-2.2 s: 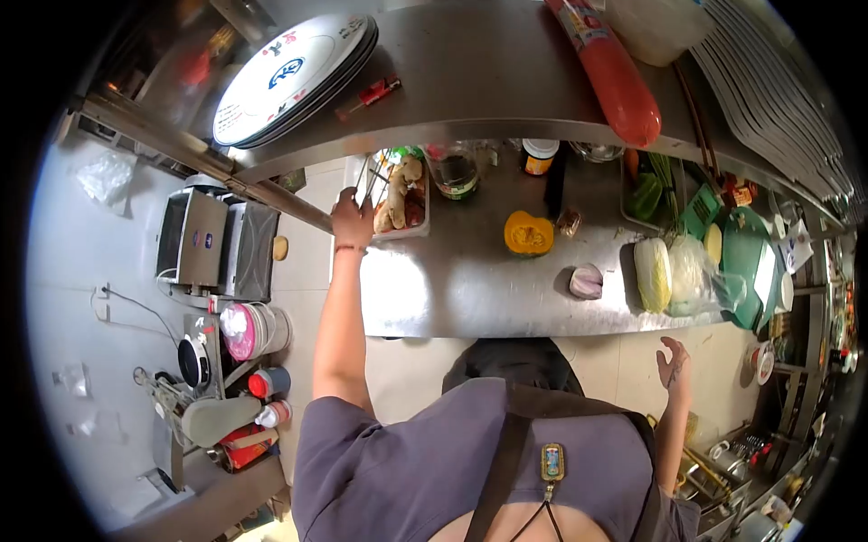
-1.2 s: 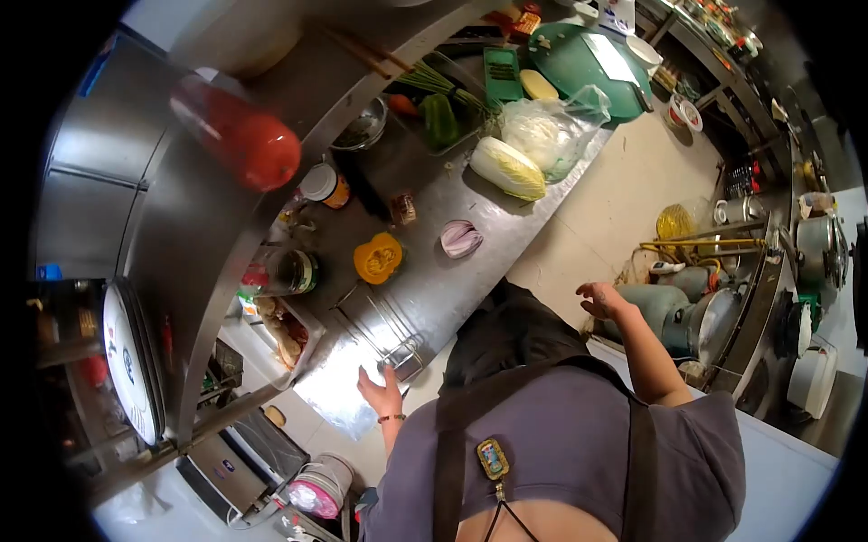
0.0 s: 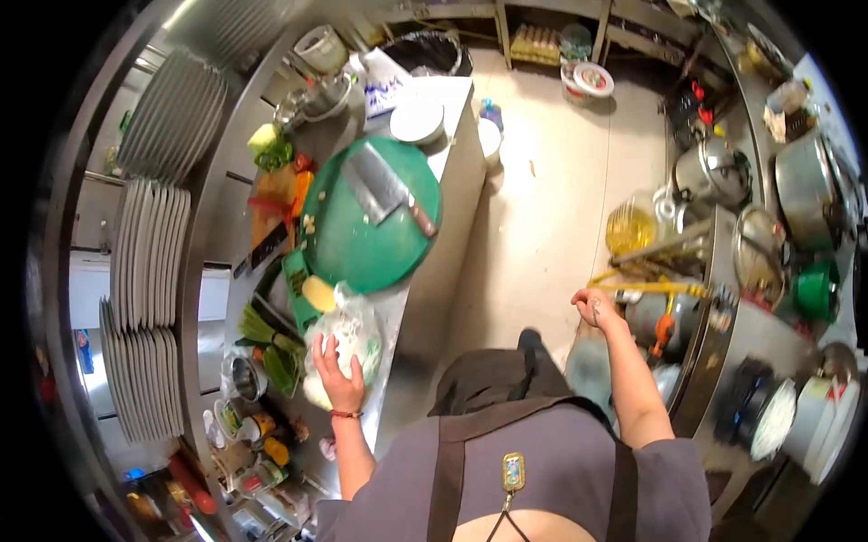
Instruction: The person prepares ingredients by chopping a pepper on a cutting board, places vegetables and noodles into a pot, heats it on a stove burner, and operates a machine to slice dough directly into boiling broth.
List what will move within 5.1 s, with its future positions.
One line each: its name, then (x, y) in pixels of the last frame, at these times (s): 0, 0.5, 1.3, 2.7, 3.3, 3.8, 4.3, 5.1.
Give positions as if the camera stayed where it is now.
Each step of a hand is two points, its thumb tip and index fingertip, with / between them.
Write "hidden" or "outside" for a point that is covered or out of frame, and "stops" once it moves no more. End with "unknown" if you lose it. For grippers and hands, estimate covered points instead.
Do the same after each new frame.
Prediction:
left hand: (351, 359)/(332, 337) (470, 102)/(474, 80) (497, 28)/(493, 27) (379, 19)/(376, 23) (310, 24)/(306, 26) (278, 37)/(276, 42) (271, 36)/(273, 37) (256, 12)/(255, 13)
right hand: (580, 305)/(574, 299) (631, 237)/(632, 245) (605, 40)/(597, 39) outside outside outside outside outside

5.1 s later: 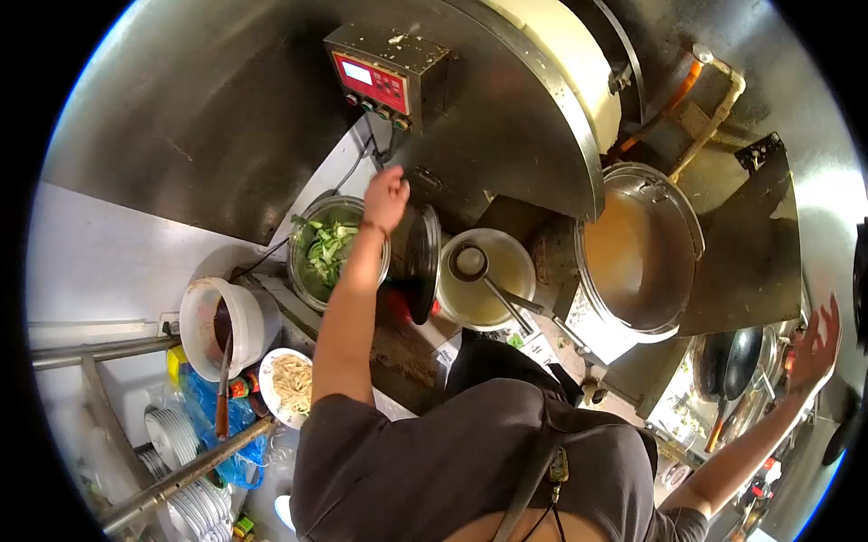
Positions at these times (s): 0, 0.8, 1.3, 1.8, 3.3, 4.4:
left hand: (407, 184)/(398, 169) (374, 141)/(349, 117) (482, 439)/(478, 429) outside/(544, 538) outside (511, 540)/(507, 516)
right hand: (818, 315)/(831, 298) (760, 308)/(758, 282) (599, 369)/(589, 361) (515, 454)/(504, 451) outside (636, 435)/(629, 427)

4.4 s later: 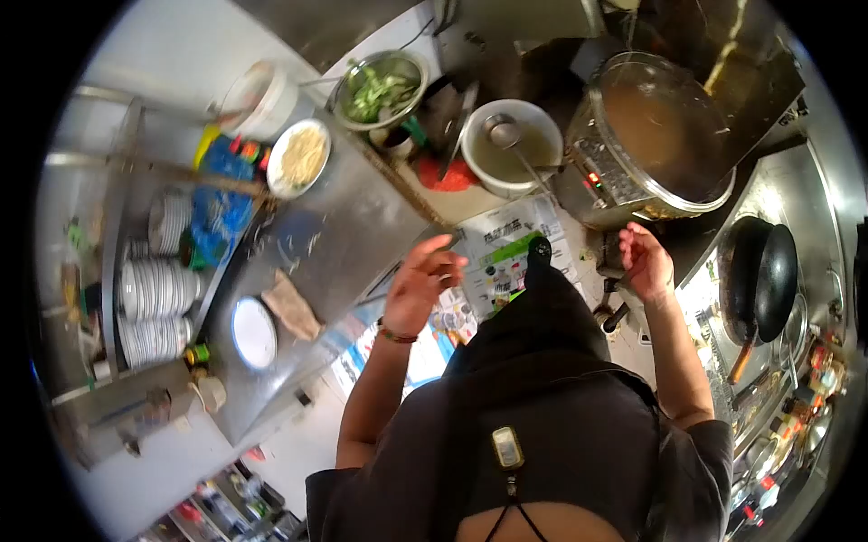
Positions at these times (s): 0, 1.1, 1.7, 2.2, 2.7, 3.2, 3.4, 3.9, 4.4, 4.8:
handful of leafy greens: hidden hidden hidden (371, 138) (423, 135) (674, 165) (678, 150) stops
left hand: (437, 279)/(445, 241) (481, 127)/(482, 123) (392, 105)/(377, 95) (373, 104)/(371, 96) (424, 63)/(419, 51) (696, 133)/(698, 129) (781, 239)/(777, 236) (781, 452)/(780, 447) outside outside
right hand: (639, 233)/(630, 225) (653, 135)/(654, 133) (532, 139)/(531, 138) (529, 157)/(530, 159) (557, 175)/(554, 169) (621, 273)/(618, 264) (624, 288)/(620, 279) (607, 286)/(604, 271) (571, 328)/(566, 310) (569, 346)/(567, 327)

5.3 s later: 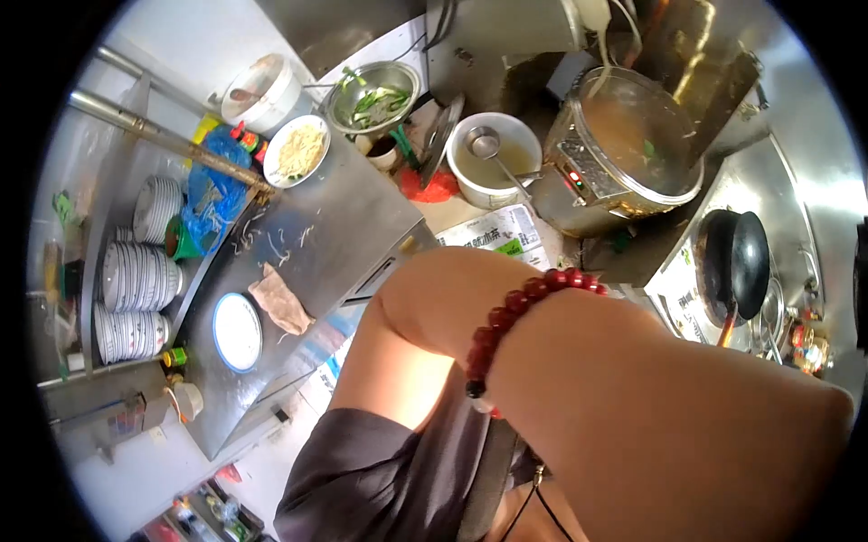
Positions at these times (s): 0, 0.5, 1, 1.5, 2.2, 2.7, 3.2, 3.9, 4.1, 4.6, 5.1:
left hand: (691, 469)/(686, 476) (540, 144)/(548, 146) (488, 135)/(495, 135) (488, 104)/(496, 106) (512, 150)/(521, 149) (526, 221)/(527, 217) (538, 241)/(538, 227) (484, 219)/(490, 209) (465, 221)/(472, 213) (458, 213)/(465, 201) (461, 224)/(472, 220)
right hand: (556, 298)/(553, 282) (570, 131)/(573, 116) (616, 108)/(621, 105) (617, 141)/(618, 137) (733, 215)/(737, 214) (705, 144)/(705, 140) (697, 144)/(696, 141) (651, 247)/(645, 256) (586, 259)/(585, 259) (590, 237)/(590, 241) (603, 260)/(599, 272)

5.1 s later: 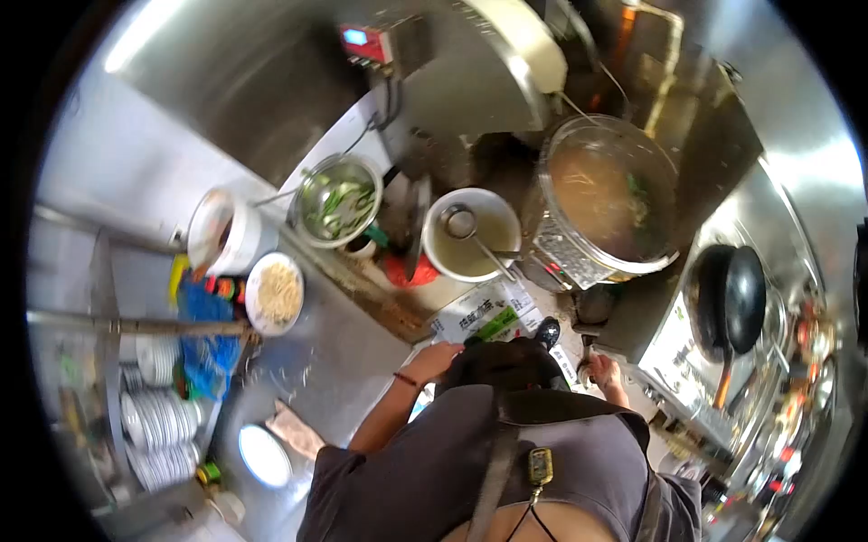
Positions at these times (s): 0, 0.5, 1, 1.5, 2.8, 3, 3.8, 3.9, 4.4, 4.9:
left hand: (450, 358)/(459, 349) (442, 362)/(449, 348) (436, 368)/(442, 354) (452, 363)/(456, 347) (529, 367)/(522, 358) (535, 353)/(531, 339) (461, 278)/(468, 267) (460, 277)/(461, 265) (440, 273)/(448, 267) (424, 241)/(431, 233)
right hand: (593, 355)/(591, 363) (580, 374)/(578, 382) (572, 369)/(573, 375) (582, 382)/(582, 384) (669, 173)/(668, 172) (666, 201)/(662, 196) (584, 302)/(584, 290) (580, 297)/(579, 286) (572, 290)/(566, 282) (566, 296)/(563, 287)

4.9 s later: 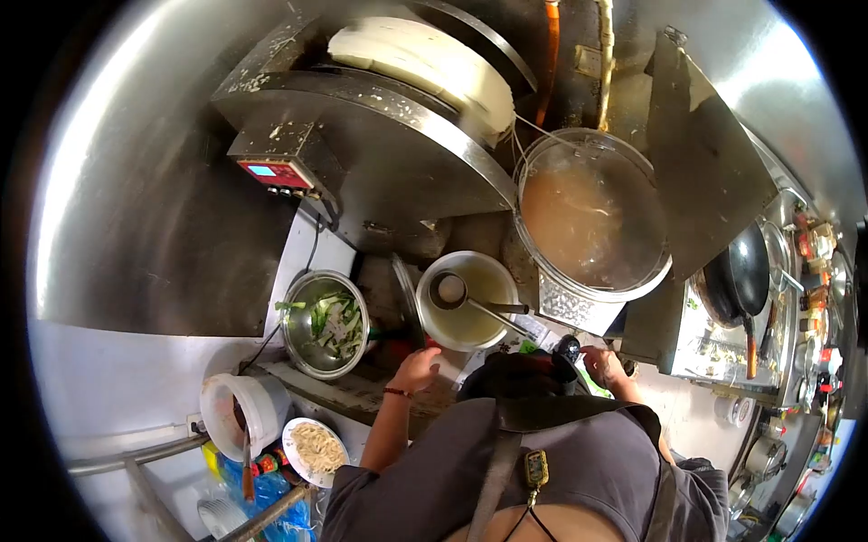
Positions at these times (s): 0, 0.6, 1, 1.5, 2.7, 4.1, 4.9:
left hand: (437, 367)/(439, 352) (450, 376)/(451, 359) (447, 374)/(444, 361) (466, 441)/(460, 434) (477, 389)/(478, 375) (261, 186)/(268, 184) (248, 191)/(254, 196)
right hand: (589, 359)/(583, 351) (583, 356)/(577, 347) (563, 261)/(554, 236) (544, 127)/(540, 119) (587, 342)/(584, 338) (592, 373)/(589, 365) (567, 322)/(564, 319)

